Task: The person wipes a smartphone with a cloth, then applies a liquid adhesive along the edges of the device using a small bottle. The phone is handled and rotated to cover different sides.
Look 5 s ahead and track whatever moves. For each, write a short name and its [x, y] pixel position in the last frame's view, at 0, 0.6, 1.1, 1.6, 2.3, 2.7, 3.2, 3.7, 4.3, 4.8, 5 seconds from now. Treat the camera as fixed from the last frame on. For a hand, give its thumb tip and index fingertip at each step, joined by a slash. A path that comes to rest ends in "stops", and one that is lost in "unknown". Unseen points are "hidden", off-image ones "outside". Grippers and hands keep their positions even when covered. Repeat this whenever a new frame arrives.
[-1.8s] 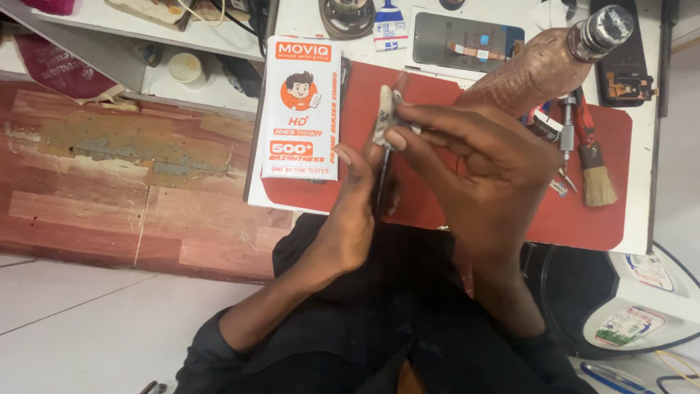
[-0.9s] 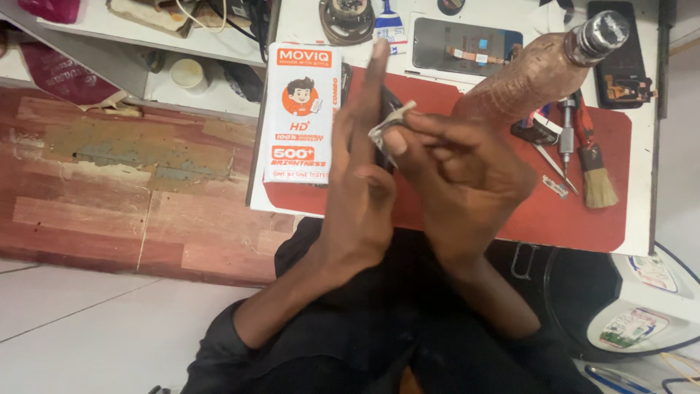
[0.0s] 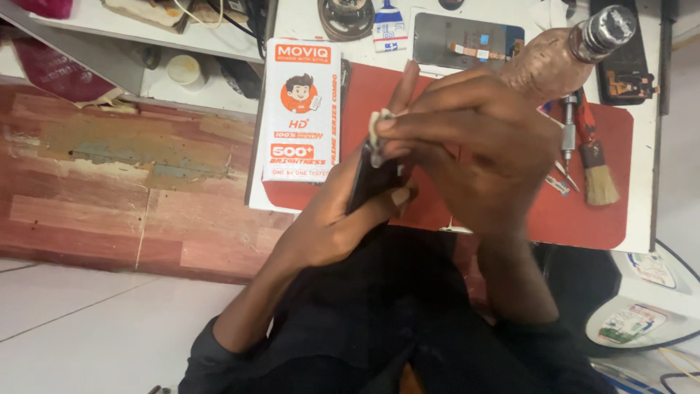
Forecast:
dark blue smartphone: [374, 181] [361, 174] [352, 169] [355, 169] [374, 178] [346, 168] [314, 149] [342, 174] [380, 171] [346, 143] [380, 175]
small folded whitish cloth: [377, 135] [463, 120] [409, 187] [405, 201] [414, 157] [368, 146] [357, 194] [357, 217] [409, 185] [389, 189] [413, 140]
left hand: [404, 196]/[419, 140] [378, 170]/[359, 89] [335, 125]/[349, 91] [363, 139]/[348, 95] [401, 175]/[366, 130] [333, 130]/[310, 100] [308, 112]/[303, 88] [322, 132]/[344, 126] [377, 132]/[376, 109] [344, 111]/[332, 85] [395, 144]/[373, 110]
right hand: [396, 135]/[407, 122] [487, 117]/[492, 109] [431, 182]/[423, 163] [417, 202]/[406, 183] [425, 167]/[441, 151] [388, 151]/[408, 158] [364, 201]/[375, 194] [370, 226]/[384, 223] [424, 204]/[435, 203] [400, 196]/[420, 192] [419, 150]/[436, 159]

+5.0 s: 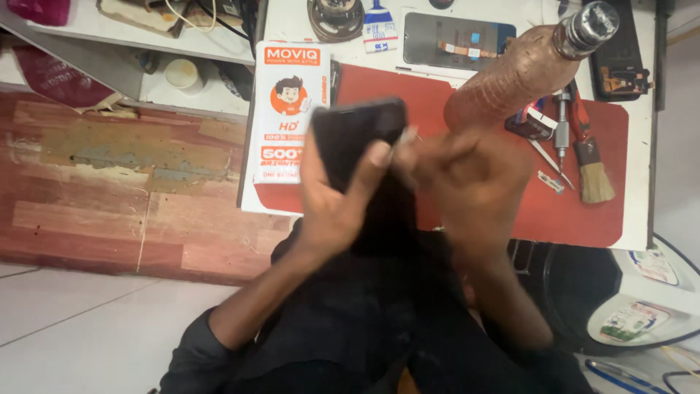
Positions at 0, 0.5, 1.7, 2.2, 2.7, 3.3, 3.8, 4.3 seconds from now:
dark blue smartphone: [372, 175] [300, 118] [364, 168] [315, 136] [318, 134] [303, 135] [294, 127] [284, 139]
small folded whitish cloth: [405, 140] [423, 186] [377, 94] [381, 168] [397, 160] [401, 167] [362, 193] [357, 191]
left hand: [386, 144]/[364, 110] [265, 69]/[260, 45] [361, 127]/[343, 93] [242, 64]/[285, 13] [299, 72]/[306, 61] [264, 75]/[272, 65] [186, 94]/[236, 43] [235, 126]/[240, 82]
right hand: [410, 149]/[428, 159] [432, 189]/[440, 176] [391, 109]/[402, 102] [399, 176]/[402, 162] [409, 150]/[408, 149] [422, 155]/[424, 155] [371, 206]/[378, 191] [359, 200]/[365, 184]

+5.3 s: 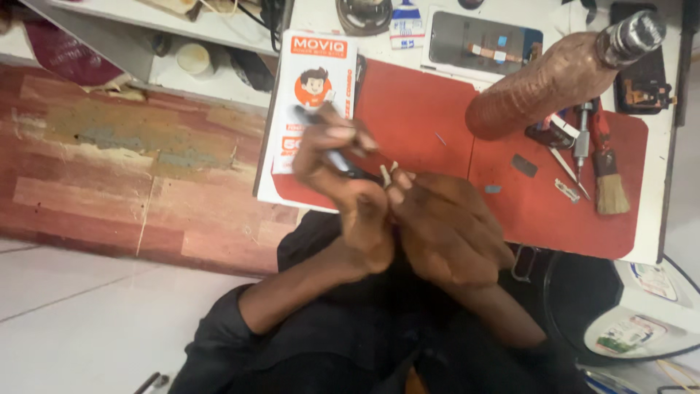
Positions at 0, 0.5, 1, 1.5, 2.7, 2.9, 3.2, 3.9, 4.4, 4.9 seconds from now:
dark blue smartphone: [346, 160] [358, 160] [351, 150] [338, 108] [393, 155] [422, 160] [417, 187] [377, 184] [364, 176] [354, 169]
small folded whitish cloth: [387, 175] [383, 184] [378, 178] [470, 180] [392, 190] [403, 170] [445, 166] [460, 154] [380, 195] [326, 209]
left hand: [359, 170]/[323, 115] [352, 205]/[372, 152] [311, 174]/[344, 130] [207, 75]/[281, 43] [328, 142]/[403, 96] [423, 209]/[443, 112] [438, 212]/[450, 99] [373, 112]/[379, 110] [349, 100]/[351, 104] [356, 83]/[417, 76]
right hand: [398, 187]/[406, 188] [395, 207]/[410, 208] [401, 213]/[406, 210] [475, 182]/[491, 174] [383, 191]/[403, 175] [397, 219]/[423, 186] [467, 132]/[458, 140] [477, 153]/[487, 143] [384, 207]/[394, 192] [337, 216]/[342, 206]

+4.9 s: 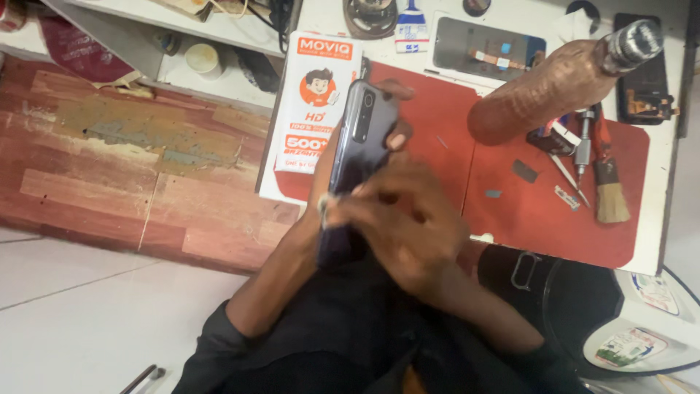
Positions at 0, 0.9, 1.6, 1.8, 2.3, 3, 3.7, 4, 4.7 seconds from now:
dark blue smartphone: [355, 170] [364, 187] [373, 189] [353, 162] [343, 151] [357, 140] [377, 133] [412, 163] [386, 195]
small folded whitish cloth: [326, 207] [350, 176] [396, 115] [327, 235] [358, 225] [355, 221] [385, 170] [417, 126] [374, 126]
left hand: [360, 84]/[420, 80] [334, 92]/[442, 85] [343, 95]/[427, 83] [302, 69]/[390, 64] [291, 66]/[349, 58] [300, 58]/[348, 51] [350, 98]/[374, 98] [412, 142]/[403, 115] [323, 97]/[451, 65]
right hand: [337, 215]/[342, 205] [375, 179]/[369, 173] [415, 135]/[415, 123] [345, 230]/[336, 219] [371, 216]/[371, 207] [372, 217]/[376, 205] [392, 181]/[404, 172] [423, 141]/[445, 134] [394, 131]/[399, 117]

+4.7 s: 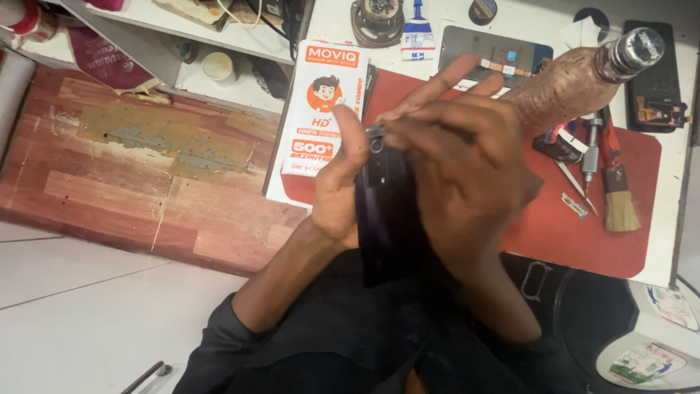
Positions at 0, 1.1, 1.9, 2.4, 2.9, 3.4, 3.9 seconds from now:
dark blue smartphone: [389, 199] [359, 167] [377, 183] [382, 167] [384, 169] [417, 203] [407, 207]
small folded whitish cloth: [377, 131] [403, 222] [367, 155] [376, 169] [385, 216] [434, 123] [436, 134]
left hand: [327, 103]/[455, 72] [373, 160]/outside [363, 99]/[410, 98] [353, 114]/[391, 95] [357, 111]/[401, 105] [461, 182]/[456, 113] [430, 159]/[464, 116]
right hand: [398, 136]/[402, 123] [415, 228]/[419, 215] [377, 162]/[388, 139] [393, 168]/[395, 147] [404, 220]/[404, 205] [452, 126]/[459, 118] [449, 150]/[460, 139]

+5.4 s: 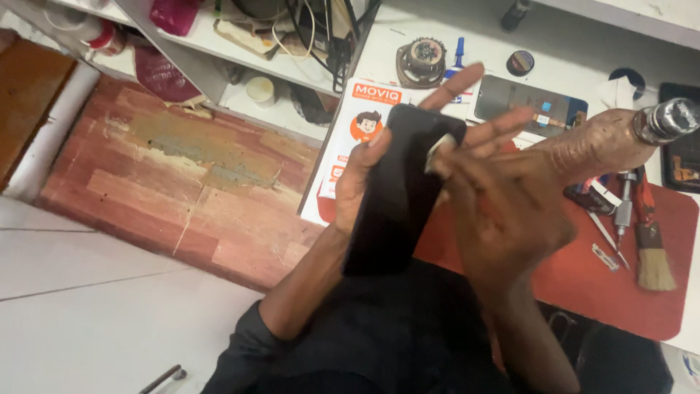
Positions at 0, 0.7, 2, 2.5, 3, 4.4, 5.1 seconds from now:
dark blue smartphone: [401, 188] [393, 195] [408, 177] [393, 179] [407, 182] [410, 174] [425, 183]
small folded whitish cloth: [440, 152] [354, 233] [437, 233] [436, 244] [447, 249] [454, 227] [448, 235]
left hand: [377, 123]/[478, 67] [365, 120]/[449, 89] [358, 117]/[435, 113] [305, 128]/[448, 128] [325, 128]/[438, 125] [338, 113]/[449, 121] [385, 136]/[444, 163]
right hand: [444, 164]/[452, 152] [359, 246]/[354, 234] [444, 245]/[451, 232] [436, 255]/[448, 243] [443, 253]/[457, 245] [462, 233]/[465, 226] [456, 237]/[454, 229]

